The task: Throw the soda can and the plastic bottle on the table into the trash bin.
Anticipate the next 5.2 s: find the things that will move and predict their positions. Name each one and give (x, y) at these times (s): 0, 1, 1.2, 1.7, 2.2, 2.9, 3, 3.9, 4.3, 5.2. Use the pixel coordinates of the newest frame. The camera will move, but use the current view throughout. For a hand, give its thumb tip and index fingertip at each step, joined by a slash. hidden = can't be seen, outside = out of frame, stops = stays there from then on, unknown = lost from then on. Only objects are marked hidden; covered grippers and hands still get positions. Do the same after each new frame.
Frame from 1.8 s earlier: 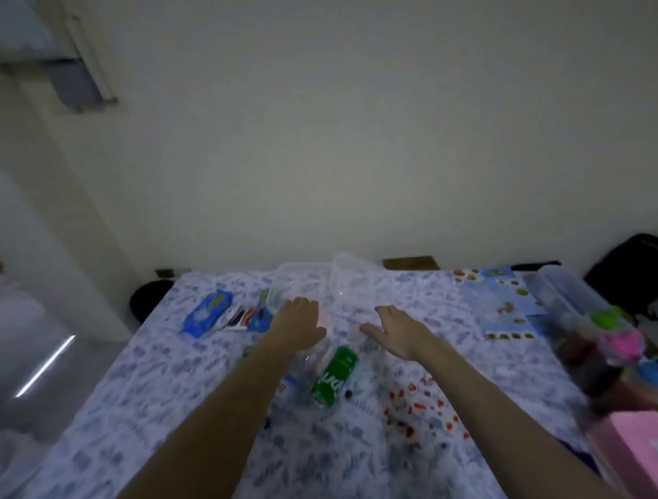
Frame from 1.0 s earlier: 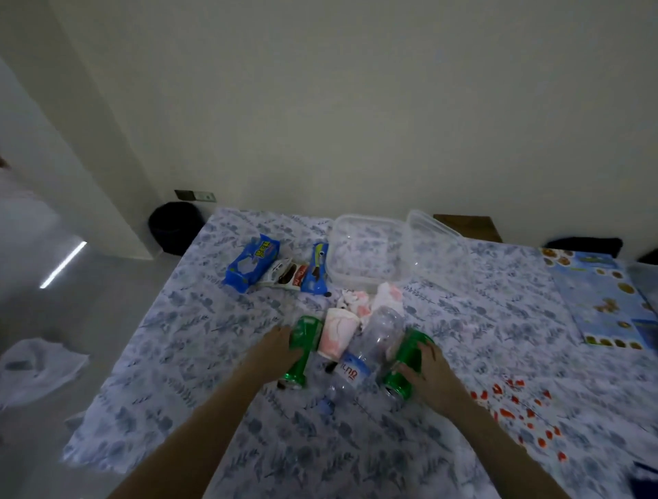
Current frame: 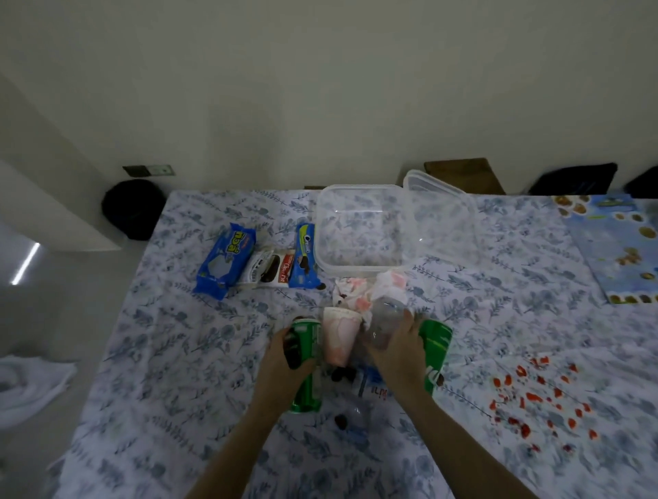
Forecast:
green soda can: (305, 364) (339, 377) (340, 379) (335, 376) (320, 385) (304, 405) (307, 406) outside outside (36, 418)
green soda can: (433, 352) (432, 339) (432, 337) (405, 372) (368, 376) (343, 371) (345, 373) (98, 434) outside (68, 386)
clear plastic bottle: (372, 365) (413, 377) (410, 381) (440, 375) (398, 392) (376, 397) (377, 398) (152, 429) outside (88, 387)
left hand: (316, 359)/(292, 330) (331, 364)/(314, 340) (334, 366)/(314, 343) (331, 363)/(316, 338) (317, 373)/(309, 346) (335, 381)/(319, 352) (338, 382)/(321, 352) (50, 470)/(35, 463) outside (36, 391)/(38, 395)
right hand: (357, 332)/(404, 309) (387, 345)/(454, 325) (387, 358)/(446, 326) (413, 362)/(441, 341) (361, 374)/(408, 357) (352, 376)/(365, 370) (347, 376)/(363, 369) (83, 412)/(85, 422) outside (64, 367)/(55, 376)

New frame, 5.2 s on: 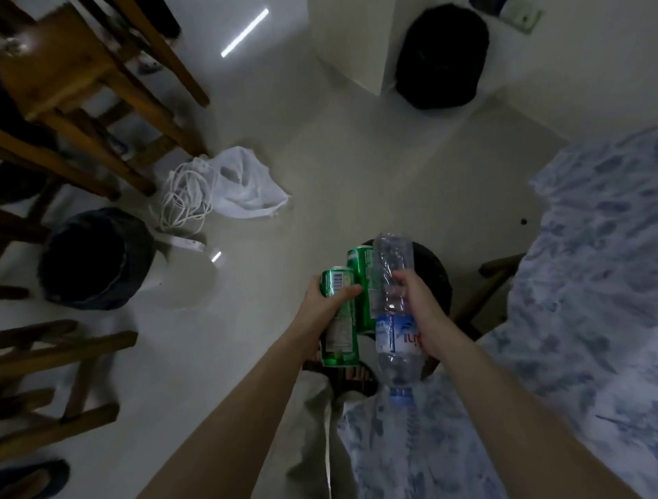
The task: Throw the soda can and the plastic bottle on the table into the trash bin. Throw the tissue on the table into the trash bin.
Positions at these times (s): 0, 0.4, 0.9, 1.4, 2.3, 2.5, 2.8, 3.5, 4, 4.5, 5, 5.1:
green soda can: (339, 317) (366, 305) (375, 304) (375, 304) hidden hidden hidden hidden hidden hidden hidden hidden
green soda can: (363, 286) (387, 296) (379, 293) (379, 293) hidden hidden hidden hidden hidden hidden hidden hidden
clear plastic bottle: (397, 317) (408, 310) (393, 312) stops
left hand: (362, 291)/(342, 281) (384, 284)/(371, 283) (376, 273)/(377, 277) (466, 241)/(451, 237) outside outside outside outside outside outside outside outside
right hand: (397, 279)/(382, 282) (406, 275)/(408, 284) (393, 281)/(402, 284) (488, 283)/(494, 277) unknown

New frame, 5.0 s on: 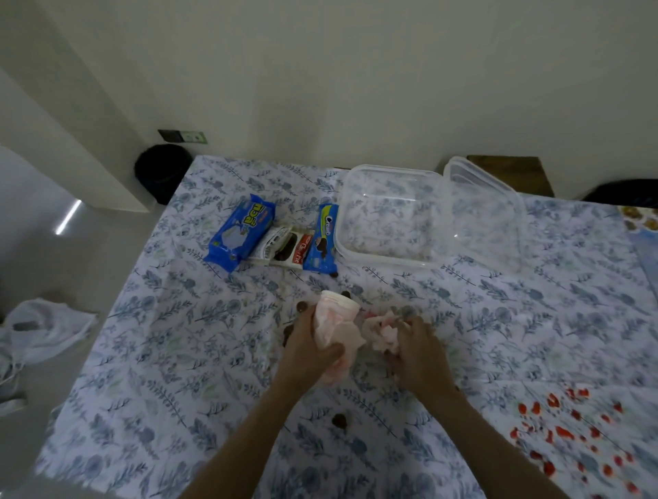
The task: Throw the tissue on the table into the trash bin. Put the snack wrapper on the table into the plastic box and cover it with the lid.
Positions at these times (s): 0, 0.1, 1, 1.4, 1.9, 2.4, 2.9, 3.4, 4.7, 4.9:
paper cup with stained tissue: (336, 331) (332, 331) (100, 381) outside outside (83, 331) (143, 328) (111, 313) hidden hidden
crumpled stained tissue: (382, 331) (387, 330) (153, 356) (31, 386) (41, 324) (98, 308) (148, 322) (120, 310) hidden hidden
left hand: (344, 346)/(325, 308) (339, 347)/(318, 309) (101, 386)/(91, 359) outside outside/(9, 340) (89, 330)/(91, 329) (145, 330)/(147, 337) (106, 298)/(116, 299) (222, 329)/(233, 317) (226, 313)/(237, 302)
right hand: (379, 350)/(394, 325) (395, 344)/(400, 320) (140, 364)/(150, 352) (20, 387)/(35, 380) (27, 329)/(46, 329) (95, 317)/(96, 312) (148, 320)/(155, 317) (112, 289)/(124, 281) (263, 319)/(281, 304) (265, 314)/(282, 300)

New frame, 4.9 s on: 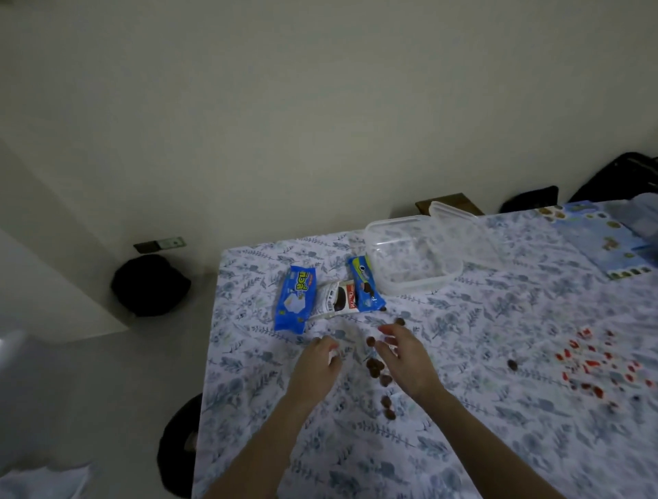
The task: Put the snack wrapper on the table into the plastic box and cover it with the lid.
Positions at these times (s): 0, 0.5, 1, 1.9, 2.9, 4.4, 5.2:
wide blue snack packet: (296, 298) (296, 298) (302, 290) (401, 233) (406, 239) stops
narrow blue Oreo packet: (365, 284) (365, 284) (362, 273) (419, 238) (427, 237) stops
white and red snack packet: (336, 297) (336, 297) (336, 297) (336, 297) (342, 294) (418, 258) (425, 258)
left hand: (337, 355)/(338, 345) (309, 323)/(308, 313) (311, 314)/(297, 288) (400, 240)/(403, 234) (323, 276)/(323, 272) (414, 261)/(406, 256) (418, 263)/(406, 251)
right hand: (378, 339)/(379, 327) (371, 321)/(375, 301) (363, 304)/(360, 291) (419, 255)/(416, 247) (364, 292)/(354, 274) (419, 269)/(419, 262) (447, 258)/(459, 239)

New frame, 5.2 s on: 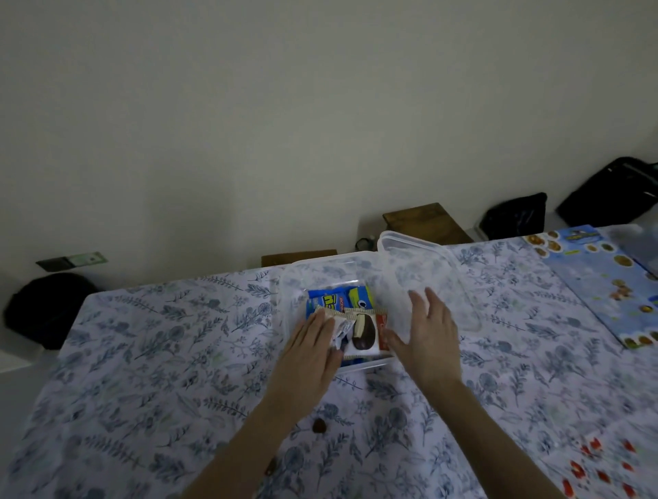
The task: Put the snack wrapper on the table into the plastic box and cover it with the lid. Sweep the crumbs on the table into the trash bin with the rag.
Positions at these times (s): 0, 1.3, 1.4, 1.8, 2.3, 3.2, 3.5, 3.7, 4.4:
clear plastic lid: (429, 281) (349, 311) (348, 308) (344, 307) (344, 306) (345, 308) (346, 297) stops
left hand: (340, 346)/(333, 312) (294, 342)/(282, 319) (298, 337)/(284, 311) (302, 325)/(286, 298) (302, 321)/(288, 294) (340, 360)/(314, 333) (353, 358)/(341, 322) (395, 447)/(397, 414) outside
right hand: (393, 326)/(412, 295) (405, 343)/(420, 329) (403, 339)/(418, 323) (398, 325)/(414, 298) (378, 318)/(410, 294) (364, 362)/(384, 321) (392, 364)/(404, 321) (466, 490)/(474, 434) outside

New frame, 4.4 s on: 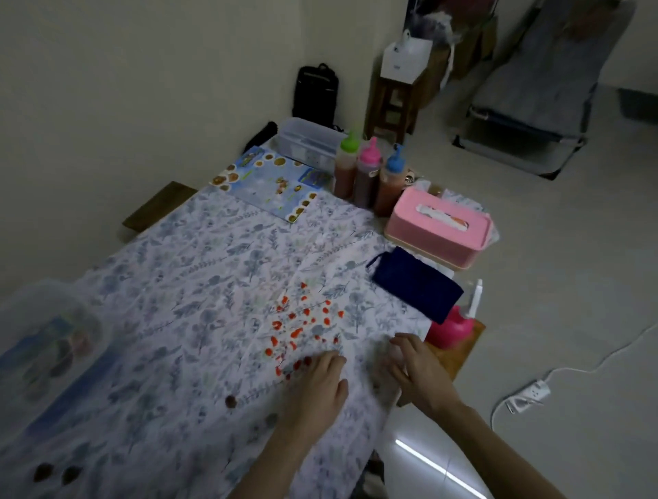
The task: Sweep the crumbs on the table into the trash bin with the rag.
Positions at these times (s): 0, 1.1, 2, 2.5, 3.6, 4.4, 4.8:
dark blue rag: (416, 284) (365, 282) (205, 403) outside (141, 377) outside outside
brown crumbs: (57, 473) (57, 473) (57, 473) (57, 473) (57, 473) outside outside
left hand: (347, 374)/(348, 354) (342, 323)/(337, 305) outside outside outside outside outside
right hand: (389, 362)/(391, 341) (377, 298)/(378, 283) (188, 435)/(202, 386) outside (109, 389)/(133, 357) outside outside/(56, 492)

